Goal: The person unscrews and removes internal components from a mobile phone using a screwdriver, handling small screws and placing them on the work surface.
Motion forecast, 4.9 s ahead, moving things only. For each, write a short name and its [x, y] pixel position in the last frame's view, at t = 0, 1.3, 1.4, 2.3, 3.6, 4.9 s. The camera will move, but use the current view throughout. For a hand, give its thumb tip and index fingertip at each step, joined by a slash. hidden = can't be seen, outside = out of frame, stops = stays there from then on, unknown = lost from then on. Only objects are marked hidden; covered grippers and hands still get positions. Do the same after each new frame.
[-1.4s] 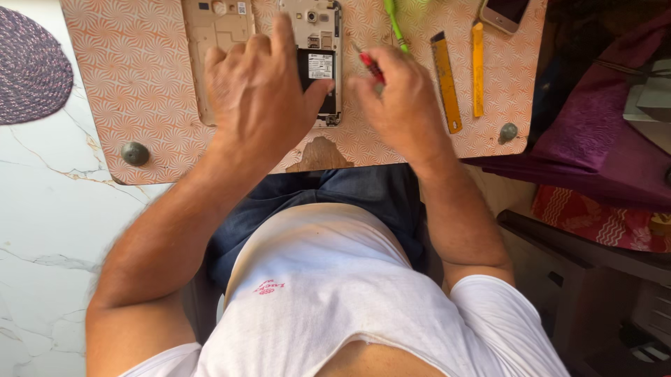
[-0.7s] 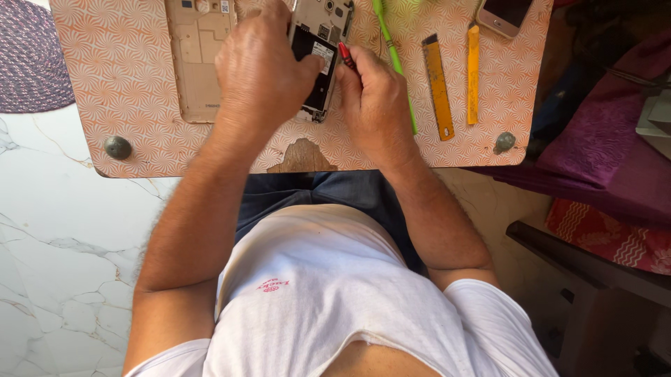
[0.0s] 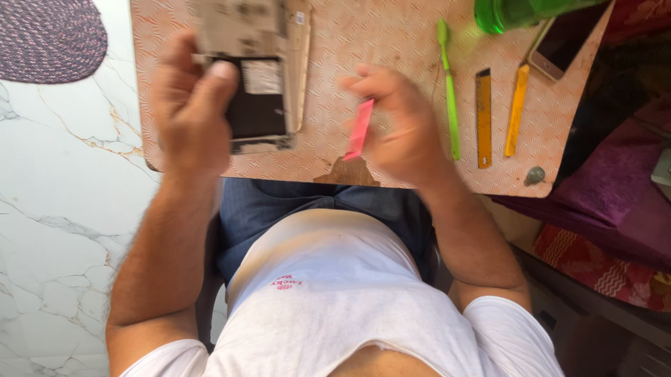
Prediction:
opened smartphone without back cover: [245, 71] [336, 94] [334, 92] [326, 86] [317, 100] [317, 100]
small red screwdriver: [361, 126] [455, 94] [462, 85] [413, 60] [479, 246] [488, 258]
left hand: [226, 61]/[222, 33] [326, 86]/[341, 53] [325, 83]/[339, 54] [325, 72]/[302, 28] [201, 221]/[186, 213] [194, 250]/[150, 216]
right hand: [351, 124]/[359, 89] [452, 87]/[462, 76] [459, 83]/[475, 70] [391, 62]/[452, 12] [468, 238]/[463, 244] [479, 253]/[479, 252]

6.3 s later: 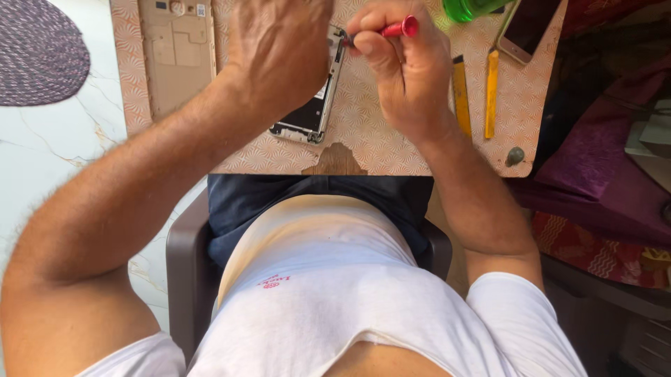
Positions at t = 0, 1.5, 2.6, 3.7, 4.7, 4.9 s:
opened smartphone without back cover: [318, 89] [330, 110] [337, 108] [330, 107] [323, 100] [321, 100]
small red screwdriver: [386, 32] outside outside outside outside outside
left hand: [305, 38]/[316, 1] [330, 86]/[285, 8] [332, 84]/[283, 31] [334, 81]/[284, 26] [341, 71]/[288, 14] [344, 69]/[289, 9]
right hand: [364, 40]/[369, 27] outside outside outside outside outside

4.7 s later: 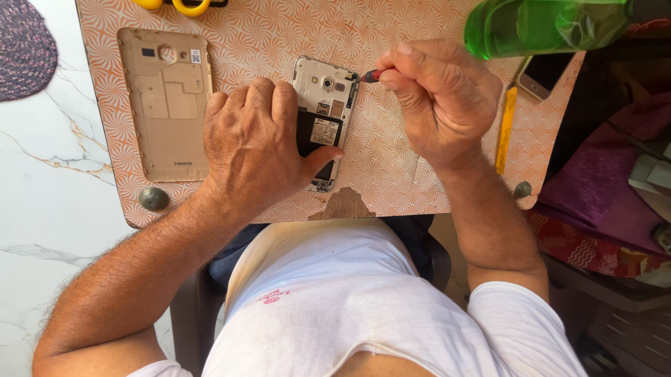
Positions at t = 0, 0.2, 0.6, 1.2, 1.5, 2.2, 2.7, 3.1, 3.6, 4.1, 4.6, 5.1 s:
small red screwdriver: [377, 75] [380, 77] [387, 78] [391, 80] [387, 77] [384, 82] stops
left hand: [349, 146]/[294, 89] [353, 146]/[296, 86] [316, 124]/[286, 98] [308, 113]/[286, 100] [308, 112]/[286, 101] [305, 116]/[302, 79] stops
right hand: [383, 78]/[397, 56] [378, 86]/[387, 62] [390, 84]/[402, 62] [392, 90]/[406, 64] [389, 90]/[400, 66] [383, 93]/[396, 71] [378, 90]/[388, 75] [383, 90]/[392, 69] [380, 95]/[393, 74] [381, 98]/[390, 80] [385, 98]/[399, 75] [385, 100]/[397, 74]

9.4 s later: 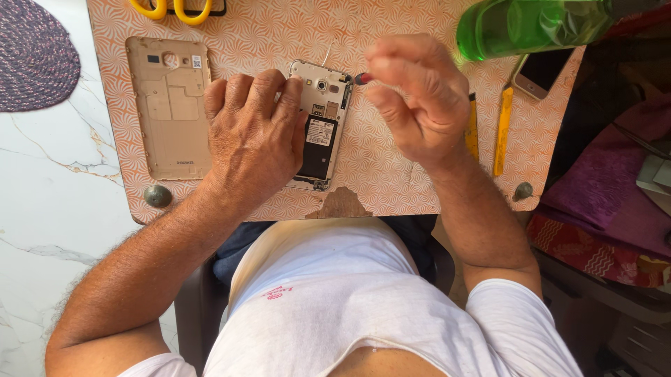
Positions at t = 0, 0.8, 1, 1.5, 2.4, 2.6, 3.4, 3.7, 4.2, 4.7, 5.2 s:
small red screwdriver: [365, 78] [362, 77] [362, 78] [363, 78] [369, 79] [379, 72] [412, 63] [365, 93] [345, 85] [369, 51] [330, 59]
left hand: [299, 117]/[297, 78] [300, 116]/[297, 78] [299, 116]/[296, 78] [299, 116]/[296, 78] [300, 116]/[297, 77] [301, 114]/[296, 79] [300, 113]/[296, 77] [297, 114]/[294, 80] [296, 110]/[291, 79] [297, 110]/[290, 79] [300, 110]/[291, 95]
right hand: [369, 88]/[374, 69] [372, 85]/[379, 66] [369, 86]/[375, 68] [370, 86]/[375, 68] [371, 84]/[383, 63] [374, 83]/[388, 55] [391, 72]/[398, 44] [341, 90]/[351, 78] [349, 85]/[358, 69] [359, 63]/[372, 63] [332, 56]/[362, 31]

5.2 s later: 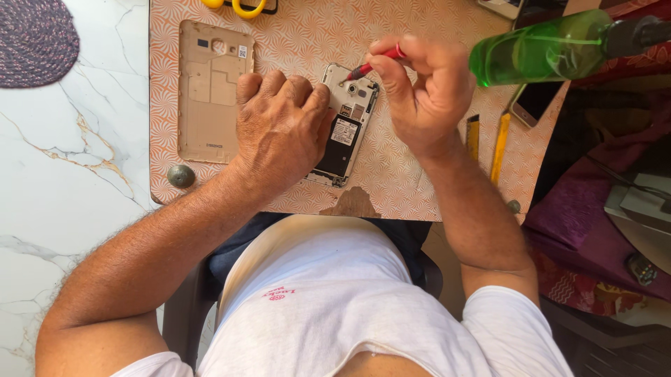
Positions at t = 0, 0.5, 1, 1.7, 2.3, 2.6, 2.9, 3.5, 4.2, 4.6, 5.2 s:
small red screwdriver: [373, 64] [369, 54] [369, 54] [337, 71] [347, 61] [346, 63] [346, 67] [346, 65] [349, 65] [350, 64] [355, 66]
right hand: [376, 62]/[406, 43] [372, 58]/[404, 50] [373, 56]/[400, 48] [332, 75]/[339, 60] [339, 68]/[348, 51] [342, 69]/[349, 54] [341, 79]/[344, 62] [342, 71]/[357, 57] [343, 77]/[354, 54] [348, 66]/[355, 49] [353, 73]/[365, 51]

